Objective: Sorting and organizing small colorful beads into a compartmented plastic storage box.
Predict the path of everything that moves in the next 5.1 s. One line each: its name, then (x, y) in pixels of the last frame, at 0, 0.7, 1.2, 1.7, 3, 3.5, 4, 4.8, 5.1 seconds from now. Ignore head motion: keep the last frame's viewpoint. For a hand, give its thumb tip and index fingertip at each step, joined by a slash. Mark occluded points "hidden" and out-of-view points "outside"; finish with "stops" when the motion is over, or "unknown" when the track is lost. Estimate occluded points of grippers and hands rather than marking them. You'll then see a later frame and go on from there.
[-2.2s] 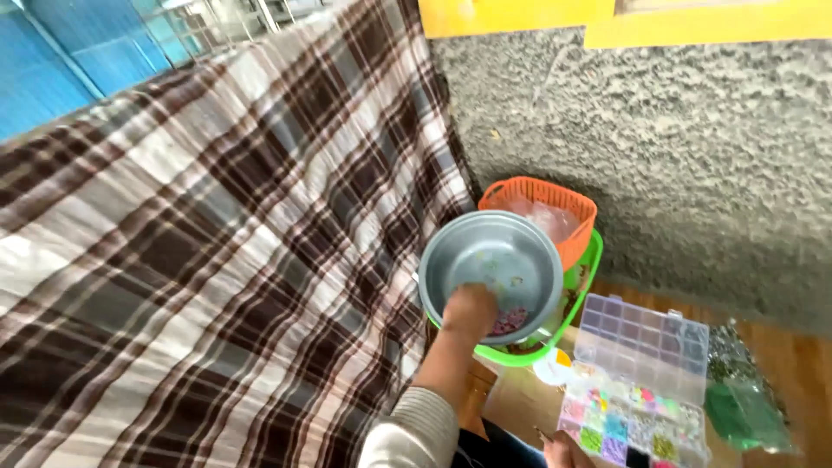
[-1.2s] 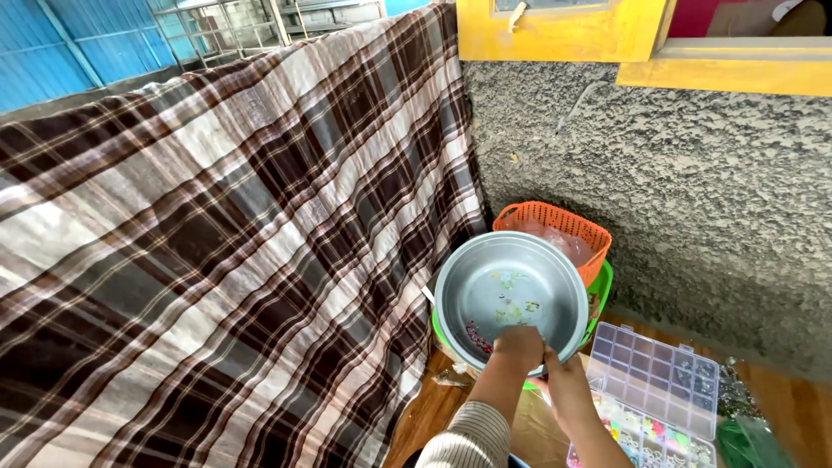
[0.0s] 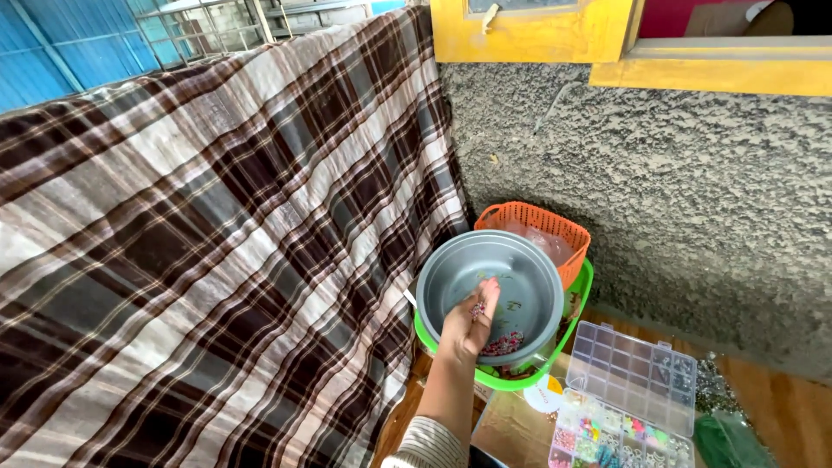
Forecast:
handful of small colorful beads: (477, 312) (462, 324) (465, 316) (522, 397) (554, 424) (562, 440) stops
small metal tweezers: hidden hidden hidden outside hidden (600, 447) (598, 462) (608, 466) outside
left hand: (472, 294)/(483, 284) (470, 309)/(477, 285) (451, 299)/(467, 289) (522, 382)/(528, 356) (559, 418)/(586, 387) (572, 437)/(593, 394) (556, 406)/(592, 393) (559, 408)/(595, 400) (555, 403)/(589, 394)

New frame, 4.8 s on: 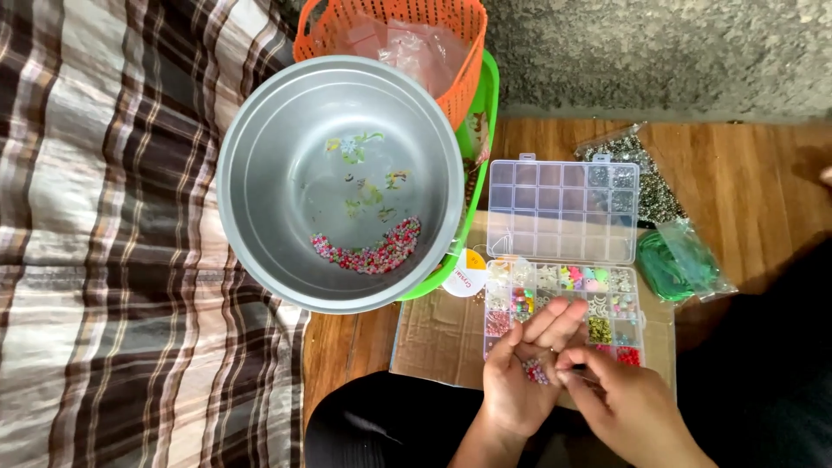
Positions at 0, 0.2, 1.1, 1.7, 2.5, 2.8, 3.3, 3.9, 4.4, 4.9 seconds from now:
handful of small colorful beads: (534, 371) (529, 370) (535, 367) (480, 348) (515, 361) (512, 359) (466, 345) (509, 356) (521, 364) (470, 347)
small metal tweezers: (585, 377) (668, 361) (565, 397) (577, 363) (552, 395) (592, 389) (617, 365) (649, 334) stops
left hand: (517, 327)/(561, 304) (511, 323)/(553, 301) (517, 323)/(562, 301) (454, 306)/(487, 279) (499, 318)/(540, 296) (497, 316)/(537, 293) (440, 303)/(472, 276) (491, 311)/(529, 288) (508, 317)/(549, 298) (447, 303)/(478, 277)
right hand: (576, 381)/(573, 364) (654, 374)/(650, 353) (552, 390)/(551, 370) (567, 358)/(561, 344) (532, 378)/(530, 364) (553, 377)/(547, 364) (664, 326)/(652, 314) (560, 380)/(554, 354) (536, 370)/(532, 356) (605, 344)/(596, 340)

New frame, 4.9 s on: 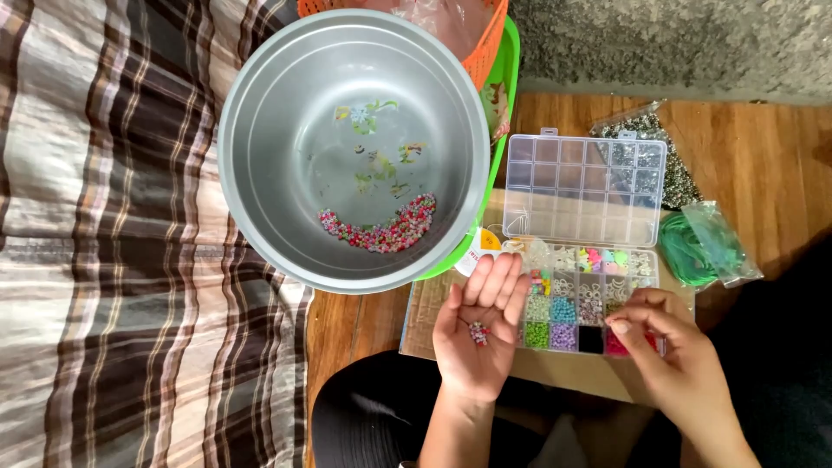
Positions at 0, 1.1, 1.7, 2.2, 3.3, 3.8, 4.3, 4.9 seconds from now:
handful of small colorful beads: (478, 333) (477, 335) (457, 333) (461, 333) (516, 348) (517, 344) (522, 348) (534, 357)
left hand: (454, 287)/(489, 260) (455, 290)/(485, 264) (436, 291)/(460, 264) (440, 293)/(464, 263) (508, 303)/(553, 282) (505, 296)/(545, 277) (511, 296)/(556, 279) (523, 306)/(572, 289)
right hand: (616, 333)/(606, 328) (599, 346)/(589, 355) (540, 314)/(542, 312) (559, 310)/(544, 311) (536, 359)/(532, 348) (622, 342)/(621, 327) (606, 345)/(603, 326) (548, 364)/(542, 349)

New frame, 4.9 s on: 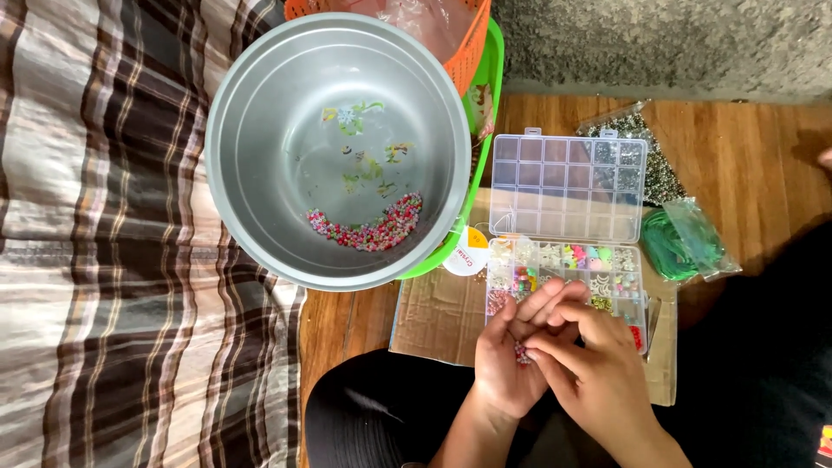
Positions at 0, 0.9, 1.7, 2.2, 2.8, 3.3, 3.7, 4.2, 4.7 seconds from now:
handful of small colorful beads: (523, 352) (459, 335) (471, 335) (480, 336) (507, 346) (515, 352) (493, 342) (510, 349) (493, 338)
left hand: (512, 302)/(559, 284) (438, 290)/(466, 263) (453, 297)/(479, 264) (464, 297)/(493, 266) (496, 300)/(537, 279) (505, 301)/(557, 287) (477, 294)/(519, 271) (501, 299)/(550, 286) (479, 291)/(512, 267)
right hand: (536, 359)/(531, 344) (529, 309)/(528, 297) (546, 330)/(546, 319) (577, 327)/(564, 312) (527, 357)/(514, 337) (532, 353)/(524, 340) (562, 344)/(557, 320) (525, 361)/(519, 349) (563, 347)/(557, 337)

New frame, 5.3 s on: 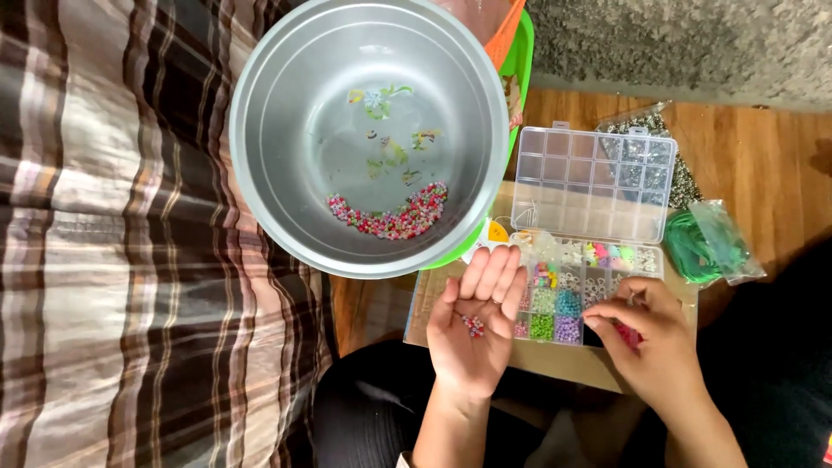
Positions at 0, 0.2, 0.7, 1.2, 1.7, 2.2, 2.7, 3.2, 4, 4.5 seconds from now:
handful of small colorful beads: (473, 325) (468, 326) (475, 327) (475, 326) (498, 332) (523, 344) (477, 329) (454, 326) stops
left hand: (453, 281)/(485, 253) (447, 281)/(477, 254) (456, 281)/(487, 256) (456, 281)/(487, 254) (484, 285)/(523, 259) (514, 291)/(564, 275) (457, 281)/(493, 255) (434, 281)/(465, 252) stops
right hand: (591, 324)/(590, 313) (558, 316)/(557, 306) (580, 344)/(572, 339) (568, 334)/(569, 326) (540, 328)/(537, 313) (533, 350)/(529, 338) (559, 345)/(548, 346) (535, 311)/(527, 299) (530, 318)/(530, 307) (540, 324)/(538, 315)

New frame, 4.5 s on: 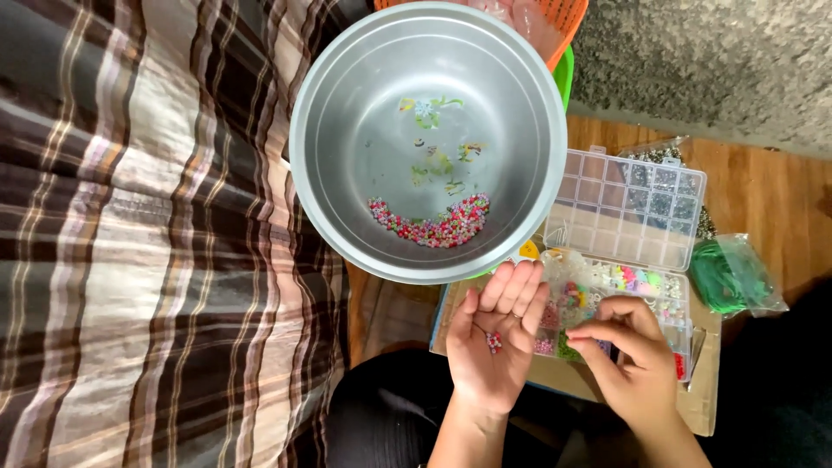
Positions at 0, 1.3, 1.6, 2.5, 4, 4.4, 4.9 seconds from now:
right hand: (571, 344)/(570, 335) (599, 331)/(591, 309) (582, 324)/(582, 311) (557, 316)/(563, 313) (546, 318)/(553, 316) stops

